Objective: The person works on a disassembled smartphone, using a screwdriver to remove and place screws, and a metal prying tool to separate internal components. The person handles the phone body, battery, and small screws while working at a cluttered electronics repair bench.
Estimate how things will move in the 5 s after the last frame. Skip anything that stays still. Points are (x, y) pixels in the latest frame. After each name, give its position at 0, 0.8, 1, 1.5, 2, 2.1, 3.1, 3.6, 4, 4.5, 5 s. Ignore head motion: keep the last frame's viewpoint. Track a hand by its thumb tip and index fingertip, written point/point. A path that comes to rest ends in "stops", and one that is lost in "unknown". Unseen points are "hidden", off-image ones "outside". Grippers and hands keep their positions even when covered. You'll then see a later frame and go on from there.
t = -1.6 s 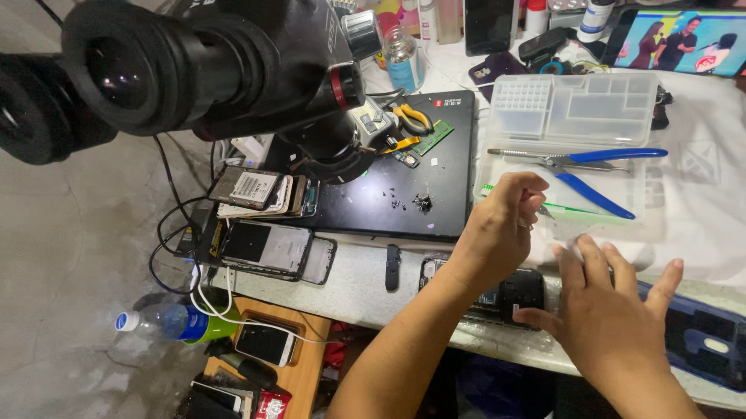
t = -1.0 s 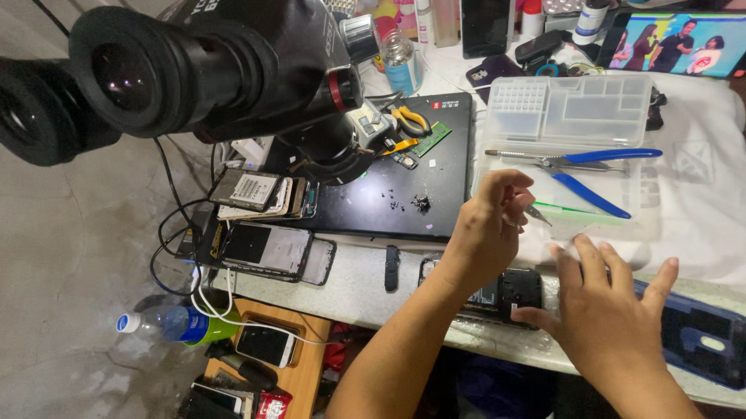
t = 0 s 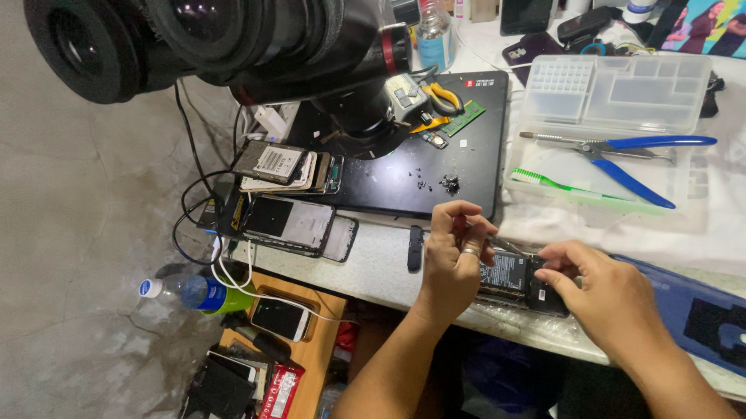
left hand: (481, 224)/(477, 211) (481, 226)/(477, 212) (481, 227)/(477, 212) (479, 227)/(473, 214) (477, 226)/(471, 214) (478, 227)/(472, 215) (479, 223)/(475, 211) (480, 225)/(477, 213) (485, 224)/(480, 213) (498, 224)/(492, 214) (479, 214)/(472, 205)

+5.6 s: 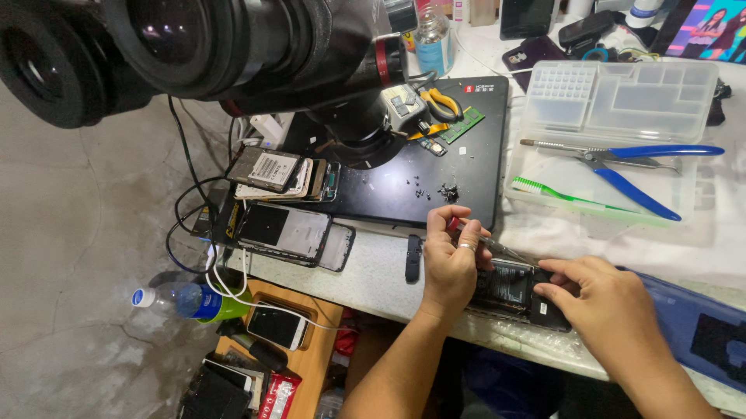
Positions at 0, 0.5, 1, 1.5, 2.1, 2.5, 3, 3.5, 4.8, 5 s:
silver precision screwdriver with red cap: (491, 243) (491, 244) (498, 247) (499, 249) (503, 251) (505, 249) (508, 250) (542, 258) (531, 252) (531, 252)
left hand: (476, 222)/(470, 213) (476, 224)/(470, 214) (487, 230)/(479, 220) (487, 234)/(481, 222) (494, 235)/(490, 223) (495, 234)/(490, 222) (504, 232)/(497, 222) (553, 251)/(552, 235) (532, 232)/(524, 217) (533, 231)/(523, 216)
right hand: (536, 287)/(545, 264) (536, 288)/(545, 265) (535, 290)/(544, 274) (538, 291)/(547, 276) (538, 291)/(549, 276) (539, 292)/(549, 277) (541, 291)/(556, 275) (545, 290)/(555, 274) (537, 290)/(544, 270) (538, 291)/(544, 271)

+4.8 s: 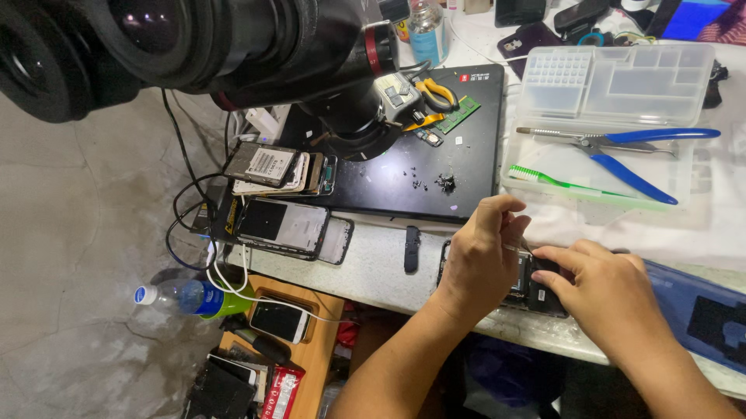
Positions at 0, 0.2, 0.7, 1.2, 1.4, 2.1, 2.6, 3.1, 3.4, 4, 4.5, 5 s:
silver precision screwdriver with red cap: (521, 239) (520, 239) (524, 241) hidden hidden hidden hidden hidden hidden (497, 229) (375, 211) (362, 202)
left hand: (522, 218)/(513, 203) (523, 218)/(512, 202) (536, 223)/(530, 207) (554, 267)/(573, 228) (551, 240)/(551, 214) (559, 264)/(566, 245) (558, 241)/(551, 220) (552, 245)/(562, 223) (552, 253)/(563, 233) (498, 232)/(487, 224) (372, 212)/(350, 205) (368, 200)/(339, 194)
right hand: (530, 277)/(537, 257) (530, 278)/(537, 258) (530, 278)/(539, 255) (541, 278)/(552, 264) (535, 277)/(551, 261) (541, 278)/(556, 274) (540, 281)/(548, 255) (547, 301)/(552, 262) (547, 302)/(549, 261) (537, 305)/(548, 270) (546, 304)/(548, 265) (525, 253)/(525, 234)

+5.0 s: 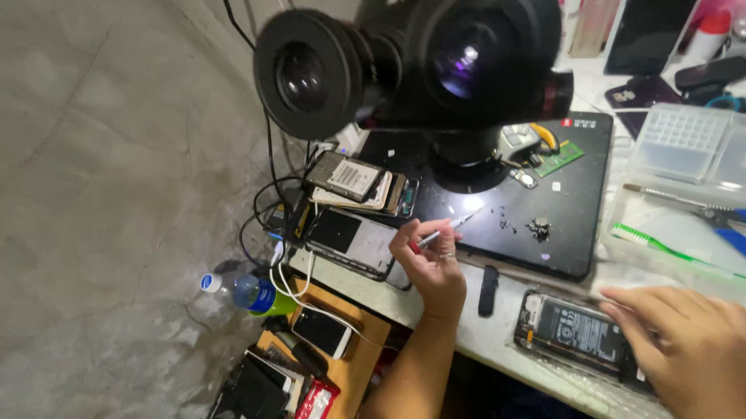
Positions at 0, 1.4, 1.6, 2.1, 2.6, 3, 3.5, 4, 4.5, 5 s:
silver precision screwdriver with red cap: (443, 232) (522, 274) (617, 337) (625, 344) (614, 329) (602, 326) (604, 328) (611, 334) (618, 336) (620, 335)
left hand: (450, 230)/(420, 220) (518, 284)/(489, 273) (595, 344)/(569, 337) (615, 355)/(590, 359) (589, 336)/(564, 331) (585, 328)/(560, 318) (584, 332)/(556, 324) (600, 344)/(571, 342) (604, 346)/(578, 349) (610, 348)/(582, 348)
right hand: (610, 313)/(614, 293) (689, 307)/(676, 311) (683, 320)/(668, 317) (668, 327)/(650, 319) (652, 324)/(634, 317) (653, 323)/(627, 324) (646, 320)/(627, 326) (651, 320)/(632, 325) (656, 319)/(635, 322) (657, 319)/(639, 321)

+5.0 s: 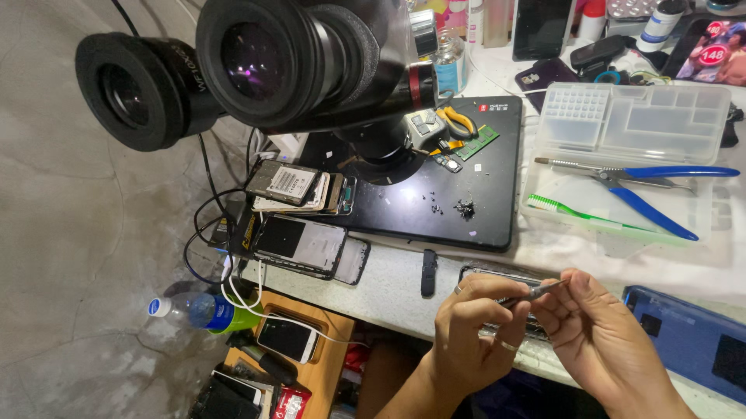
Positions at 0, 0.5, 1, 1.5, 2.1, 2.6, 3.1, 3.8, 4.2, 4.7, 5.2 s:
silver precision screwdriver with red cap: (533, 293) (516, 287) hidden hidden hidden hidden hidden hidden hidden hidden hidden
left hand: (527, 306)/(502, 309) (509, 293)/(482, 286) (556, 326)/(558, 311) (562, 329)/(570, 314) (566, 328)/(576, 313) (563, 333)/(576, 318) (571, 332)/(581, 310) (579, 339)/(583, 318) (576, 338)/(584, 318) (581, 345)/(586, 331) (562, 326)/(579, 309)
right hand: (582, 277)/(568, 281) (613, 263)/(569, 262) (568, 336)/(567, 308) (567, 336)/(570, 307) (568, 336)/(570, 304) (572, 336)/(564, 309) (563, 336)/(567, 316) (566, 343)/(565, 316) (561, 339)/(563, 314) (562, 335)/(564, 312) (600, 308)/(601, 278)

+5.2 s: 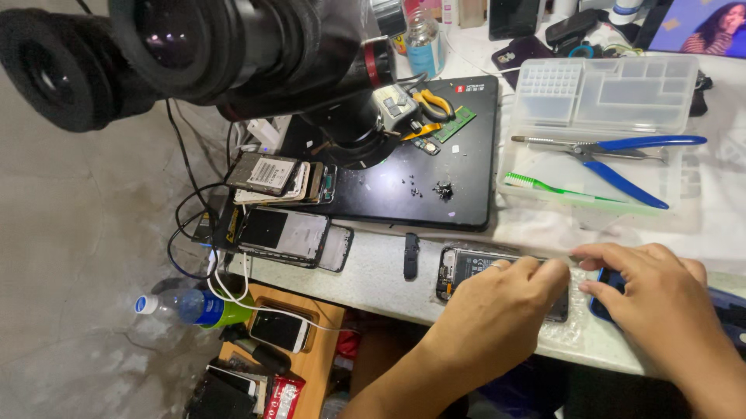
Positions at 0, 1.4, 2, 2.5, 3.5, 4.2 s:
left hand: (534, 302)/(549, 284) (383, 218)/(377, 222) (389, 216)/(383, 219) stops
right hand: (577, 285)/(578, 255) (476, 203)/(463, 195) (452, 197)/(446, 189) (453, 171)/(462, 171) (487, 200)/(482, 196) (481, 201)/(483, 198)

